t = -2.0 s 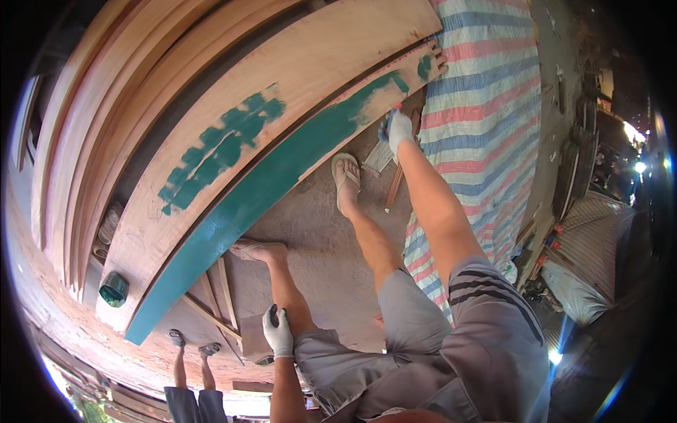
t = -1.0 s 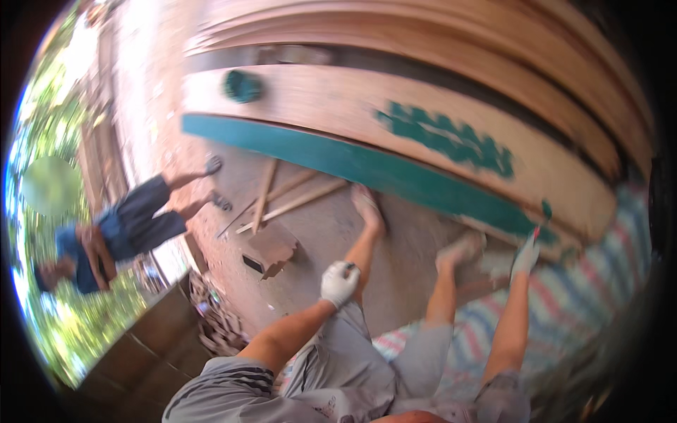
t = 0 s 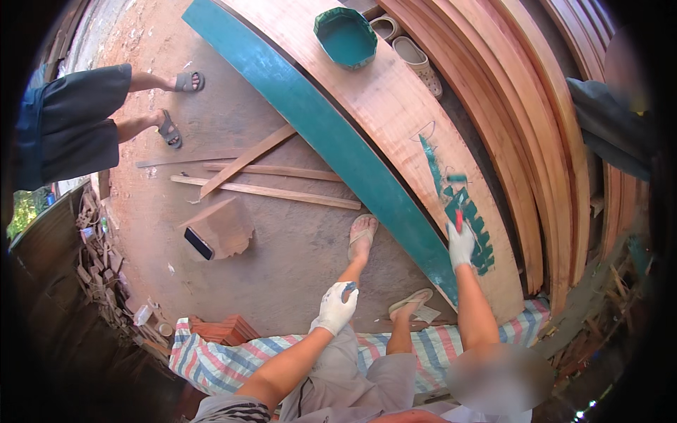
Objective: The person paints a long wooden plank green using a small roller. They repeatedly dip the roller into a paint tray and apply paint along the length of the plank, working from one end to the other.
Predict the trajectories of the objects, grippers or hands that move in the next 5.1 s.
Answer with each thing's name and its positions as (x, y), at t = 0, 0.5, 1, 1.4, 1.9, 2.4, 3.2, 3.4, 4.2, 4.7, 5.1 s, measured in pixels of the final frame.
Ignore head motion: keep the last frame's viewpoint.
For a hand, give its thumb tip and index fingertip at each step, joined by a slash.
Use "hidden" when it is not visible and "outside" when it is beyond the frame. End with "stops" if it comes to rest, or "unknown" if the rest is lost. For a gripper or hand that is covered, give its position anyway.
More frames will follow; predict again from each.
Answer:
small paint roller with red handle: (460, 210) (405, 32) (375, 46) (386, 47) (454, 140) (478, 262) (500, 308) (492, 293) (469, 302) (472, 329) (476, 323)
left hand: (354, 292)/(351, 285) (352, 290)/(349, 284) (356, 289)/(352, 282) (362, 286)/(358, 280) (363, 288)/(359, 281) (408, 336)/(412, 324) (417, 371)/(420, 366) (408, 372)/(409, 364) (396, 366)/(396, 359) (403, 371)/(407, 362) (403, 369)/(407, 361)
right hand: (450, 220)/(454, 222) (390, 37)/(394, 45) (374, 45)/(390, 47) (393, 52)/(393, 61) (463, 156)/(450, 155) (477, 271)/(470, 268) (498, 311)/(492, 310) (489, 300)/(480, 296) (470, 306)/(463, 297) (470, 329)/(470, 326) (472, 322)/(474, 319)

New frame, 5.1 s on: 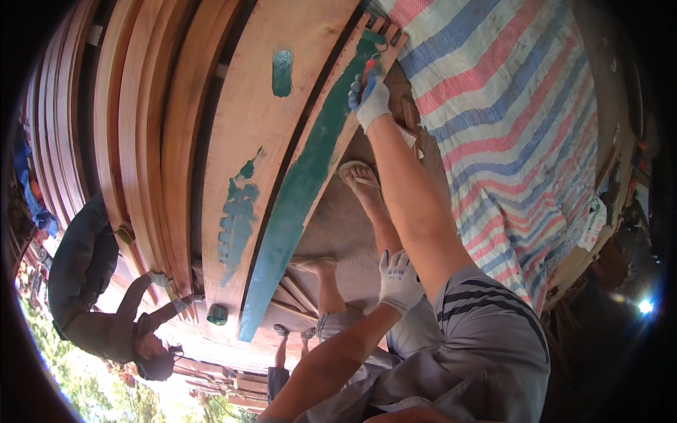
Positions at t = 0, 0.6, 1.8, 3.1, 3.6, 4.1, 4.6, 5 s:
small paint roller with red handle: (371, 62) (370, 59) (346, 131) (336, 173) (370, 73) (321, 168) (333, 129) (317, 198)
left hand: (420, 274)/(416, 256) (422, 275)/(417, 258) (419, 262)/(412, 243) (356, 300)/(349, 293) (357, 296)/(353, 290) stops
right hand: (372, 73)/(359, 81) (372, 61)/(362, 70) (345, 133)/(330, 153) (332, 182)/(323, 195) (366, 78)/(353, 91) (315, 173)/(312, 190) (330, 137)/(321, 152) (314, 205)/(316, 214)

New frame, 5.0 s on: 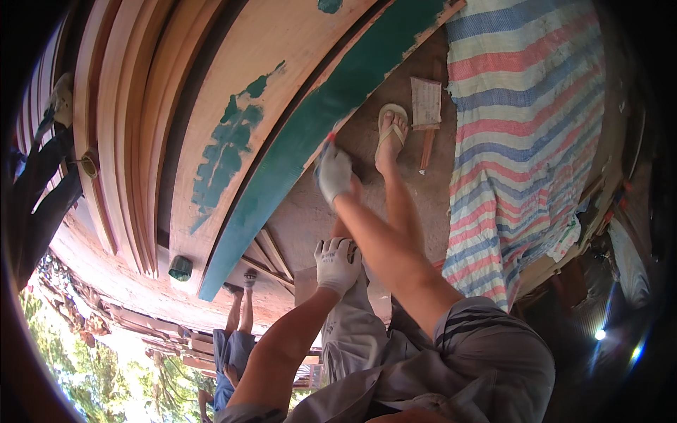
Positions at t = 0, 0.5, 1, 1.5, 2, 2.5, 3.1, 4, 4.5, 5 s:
small paint roller with red handle: (332, 134) (321, 118) (368, 92) (322, 151) (329, 126) (438, 3) (424, 13) (430, 25) (417, 21) (426, 8)
left hand: (355, 253)/(350, 243) (352, 254)/(346, 243) (352, 255)/(348, 247) (353, 256)/(349, 248) (348, 243)/(342, 235) (473, 214)/(462, 193) (497, 190)/(484, 168) (486, 196)/(478, 174) (490, 190)/(478, 171) (492, 190)/(480, 165)
right hand: (329, 140)/(325, 153) (314, 123)/(310, 140) (368, 98)/(349, 114) (327, 154)/(314, 170) (328, 127)/(316, 144) (433, 8)/(415, 16) (421, 14)/(407, 30) (430, 24)/(415, 43) (416, 22)/(406, 41) (421, 9)/(411, 28)

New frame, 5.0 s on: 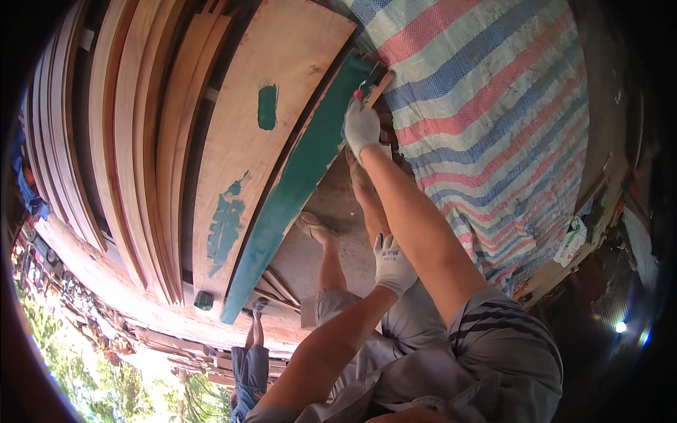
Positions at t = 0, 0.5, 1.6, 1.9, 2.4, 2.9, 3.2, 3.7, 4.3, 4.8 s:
small paint roller with red handle: (359, 92) (353, 119) (352, 147) (382, 98) (378, 104) (349, 151) (371, 108) (353, 136) (308, 220) (290, 211)
left hand: (421, 256)/(413, 234) (424, 255)/(414, 233) (414, 267)/(410, 254) (410, 265)/(408, 253) (413, 262)/(407, 247) (416, 260)/(410, 245) (344, 273)/(344, 269) (331, 289)/(326, 284) (333, 291)/(329, 283) (361, 283)/(356, 279)
right hand: (351, 99)/(349, 115) (351, 126)/(348, 139) (349, 149)/(353, 145) (374, 104)/(368, 116) (374, 107)/(368, 120) (348, 152)/(353, 153) (367, 113)/(360, 129) (353, 143)/(338, 161) (308, 230)/(320, 232) (291, 213)/(300, 204)

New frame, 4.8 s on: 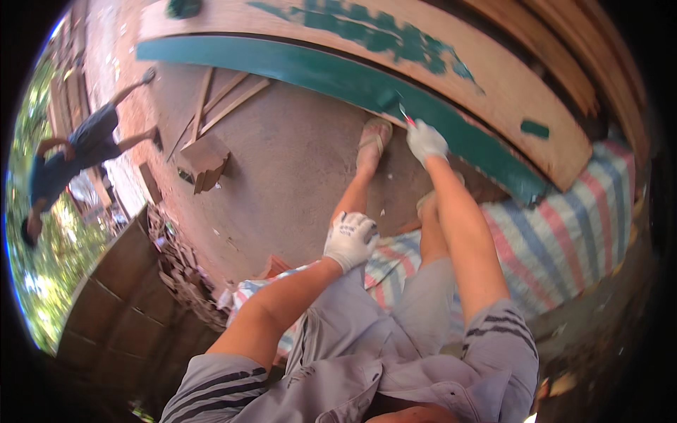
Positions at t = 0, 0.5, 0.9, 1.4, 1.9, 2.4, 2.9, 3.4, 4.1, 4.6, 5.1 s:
small paint roller with red handle: (408, 119) (469, 159) (378, 141) (327, 108) (309, 134) (327, 120) (346, 127) (367, 79) (419, 97) (419, 105) (388, 92)
left hand: (375, 236)/(372, 227) (397, 236)/(394, 226) (418, 237)/(422, 229) (399, 203)/(401, 195) (294, 214)/(280, 212) unknown
right hand: (411, 124)/(415, 130) (471, 169)/(475, 174) (381, 156)/(381, 159) (334, 123)/(344, 118) (319, 139)/(328, 132) (343, 132)/(353, 124) (360, 139)/(372, 133) (375, 86)/(382, 86) (423, 101)/(432, 100) (425, 110)/(435, 110) (397, 97)/(407, 97)

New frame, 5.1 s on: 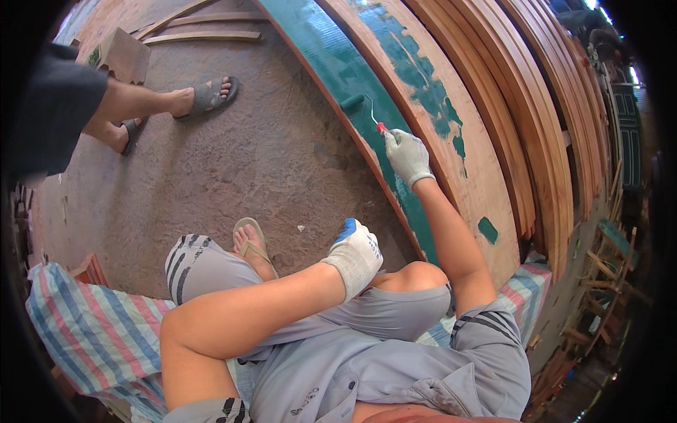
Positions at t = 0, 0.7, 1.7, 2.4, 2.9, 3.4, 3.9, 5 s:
small paint roller with red handle: (379, 125) (402, 166) (378, 128) (399, 162) (417, 196) (393, 149) (389, 150) (406, 179)
right hand: (388, 133)/(391, 142) (407, 175)/(411, 182) (385, 135)/(389, 145) (404, 170)/(408, 177) (421, 203)/(424, 208) (398, 158)/(401, 166) (395, 159)/(399, 166) (410, 188)/(412, 190)

